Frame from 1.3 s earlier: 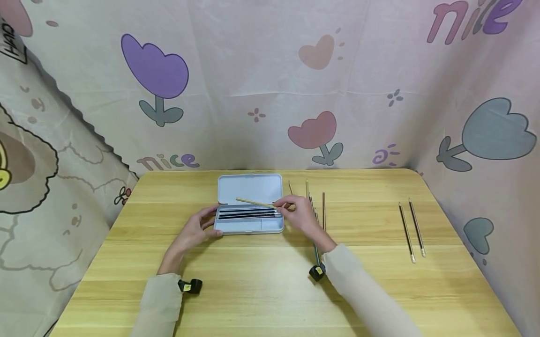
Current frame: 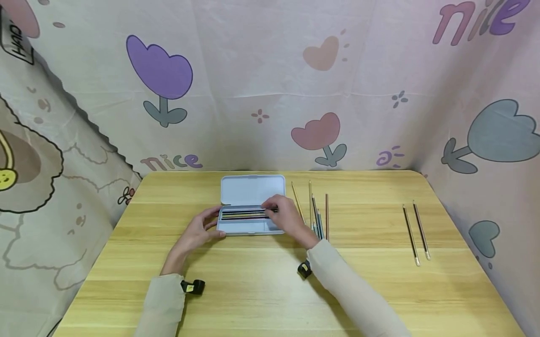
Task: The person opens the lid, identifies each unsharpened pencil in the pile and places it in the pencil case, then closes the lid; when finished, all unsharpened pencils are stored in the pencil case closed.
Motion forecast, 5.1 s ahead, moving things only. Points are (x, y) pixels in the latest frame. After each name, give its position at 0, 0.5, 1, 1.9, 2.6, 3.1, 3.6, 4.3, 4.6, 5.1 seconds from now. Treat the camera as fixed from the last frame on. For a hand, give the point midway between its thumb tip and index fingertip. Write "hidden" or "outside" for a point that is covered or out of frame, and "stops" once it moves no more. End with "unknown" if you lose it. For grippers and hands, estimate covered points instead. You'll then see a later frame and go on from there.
red striped pencil: (327, 219) (327, 219) (327, 219) (334, 221) (335, 211) (313, 213) (299, 212) (263, 206) (255, 211) (251, 214)
right hand: (258, 211) (287, 212) (315, 221) (331, 225) (342, 226) (321, 222) (307, 221) (280, 212) (270, 213) (259, 215)

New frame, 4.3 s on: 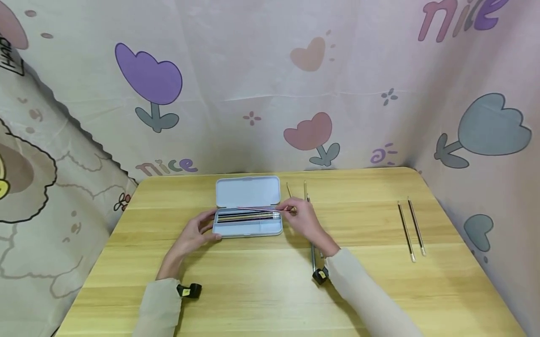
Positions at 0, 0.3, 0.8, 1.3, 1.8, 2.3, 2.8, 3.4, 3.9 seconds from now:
light blue pencil case: (247, 210) (247, 210) (247, 210) (247, 210) (247, 210) (247, 209) (246, 212) (245, 219) (245, 220)
red striped pencil: (257, 208) (250, 213) (246, 216) (247, 217) (247, 217) (247, 217) (247, 217) hidden hidden
right hand: (274, 213) (264, 214) (254, 216) (257, 217) (261, 201) (275, 177) (274, 186) (272, 209) (271, 215)

